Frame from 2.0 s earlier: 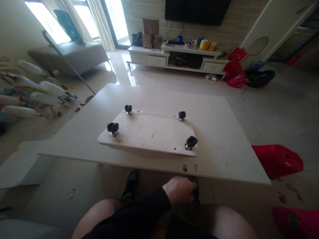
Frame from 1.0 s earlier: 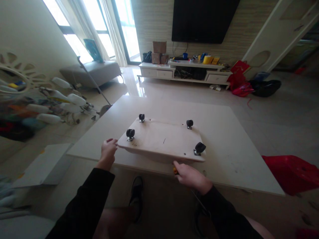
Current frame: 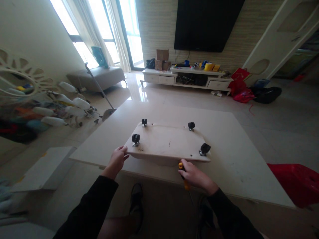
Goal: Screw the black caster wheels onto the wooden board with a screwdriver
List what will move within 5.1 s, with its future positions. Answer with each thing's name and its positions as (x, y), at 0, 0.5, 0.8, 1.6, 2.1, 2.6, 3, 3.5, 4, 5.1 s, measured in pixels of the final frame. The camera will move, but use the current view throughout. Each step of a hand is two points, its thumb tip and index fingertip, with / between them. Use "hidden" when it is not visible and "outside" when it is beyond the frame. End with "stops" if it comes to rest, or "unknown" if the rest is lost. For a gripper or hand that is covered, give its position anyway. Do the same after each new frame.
wooden board with caster wheels: (168, 141) (167, 136) (166, 136) (183, 141) (190, 141) (190, 139) (192, 140) (191, 141) (166, 135) (182, 139)
yellow and black screwdriver: (186, 183) (189, 167) (186, 165) (205, 179) (217, 192) (217, 196) (223, 194) (226, 192) (199, 168) (227, 174)
left hand: (127, 148)/(127, 146) (135, 156)/(135, 153) (135, 157)/(135, 152) (179, 168)/(178, 168) (165, 156)/(164, 158) (159, 155)/(159, 152) (162, 159)/(162, 159) (165, 160)/(162, 164) (150, 164)/(146, 169) (172, 164)/(171, 168)
right hand: (180, 170)/(179, 169) (185, 155)/(185, 155) (183, 152)/(183, 151) (202, 163)/(200, 156) (206, 168)/(207, 163) (206, 171)/(207, 163) (214, 171)/(214, 163) (215, 171)/(215, 162) (191, 155)/(193, 146) (222, 159)/(227, 155)

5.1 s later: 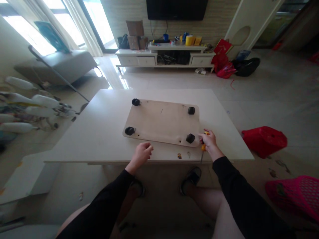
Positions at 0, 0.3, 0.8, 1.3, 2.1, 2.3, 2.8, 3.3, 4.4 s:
wooden board with caster wheels: (162, 122) (165, 122) (168, 121) (173, 120) stops
yellow and black screwdriver: (204, 145) (219, 138) (198, 138) (186, 129) (165, 130) (164, 132) (163, 133) (163, 133) (160, 136)
left hand: (152, 146)/(152, 150) (125, 134)/(124, 134) (133, 139)/(134, 139) (161, 144)/(155, 137) (152, 142)/(155, 133) (151, 141)/(155, 132) (150, 137)/(153, 132) (149, 137)/(153, 132) (146, 138)/(147, 131)
right hand: (199, 133)/(204, 129) (220, 124)/(224, 121) (201, 132)/(208, 125) (184, 123)/(192, 117) (165, 132)/(172, 123) (164, 135)/(170, 125) (163, 135)/(169, 127) (164, 135)/(170, 127) (164, 140)/(164, 129)

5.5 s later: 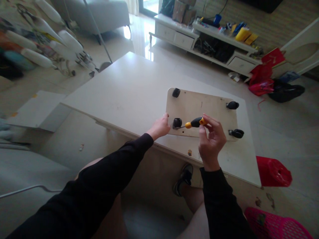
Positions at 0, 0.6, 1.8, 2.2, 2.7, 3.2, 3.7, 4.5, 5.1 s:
right hand: (200, 126)/(202, 117) (197, 124)/(204, 117) (197, 126)/(203, 120) (197, 126)/(205, 121) (198, 125)/(205, 119) (200, 126)/(205, 119) (200, 125)/(206, 118) (201, 124)/(208, 118) (202, 125)/(209, 118)

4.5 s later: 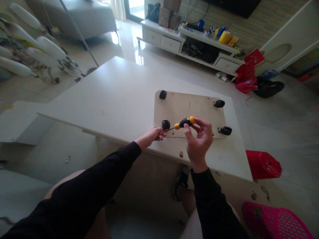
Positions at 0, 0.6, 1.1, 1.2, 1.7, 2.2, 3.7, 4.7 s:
yellow and black screwdriver: (181, 124) (182, 124) (182, 126) (182, 125) (184, 125) (183, 124) (184, 124) (192, 124)
right hand: (187, 125)/(193, 119) (187, 126)/(194, 119) (186, 127)/(193, 121) (187, 126)/(194, 121) (191, 126)/(197, 119) (189, 126)/(196, 119) (190, 126)/(196, 117) (196, 125)/(207, 118)

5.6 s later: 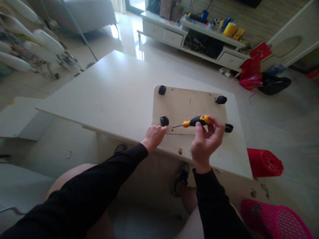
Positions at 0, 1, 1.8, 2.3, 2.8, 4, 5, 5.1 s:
yellow and black screwdriver: (192, 122) (191, 123) (190, 123) (190, 123) (190, 123) (184, 120) (183, 117) (183, 117)
small metal screw: hidden hidden hidden hidden (151, 109) (126, 115) stops
left hand: (162, 130)/(164, 131) (162, 129)/(164, 131) (162, 129)/(163, 131) (163, 128)/(164, 130) (151, 110)/(150, 111) (122, 113)/(124, 112) (164, 131)/(162, 121) (163, 130)/(162, 120)
right hand: (197, 124)/(207, 117) (196, 124)/(204, 118) (195, 125)/(204, 118) (195, 125)/(203, 118) (194, 124)/(201, 117) (189, 120)/(196, 114) (186, 119)/(196, 112) (186, 119)/(195, 112)

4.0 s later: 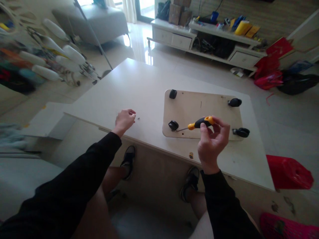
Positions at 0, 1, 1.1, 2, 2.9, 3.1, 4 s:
yellow and black screwdriver: (197, 124) (196, 121) (196, 122) (208, 127) (182, 128) (182, 128) (180, 130)
left hand: (135, 116)/(137, 115) (175, 135)/(173, 124) (174, 133)/(173, 123) (168, 128)/(175, 120) (168, 128)/(175, 122) (168, 128)/(175, 122) (164, 133)/(168, 129)
right hand: (202, 125)/(210, 118) (199, 124)/(210, 117) (199, 124)/(209, 117) (211, 130)/(226, 122) (185, 133)/(190, 125) (185, 132)/(190, 125) (180, 133)/(187, 127)

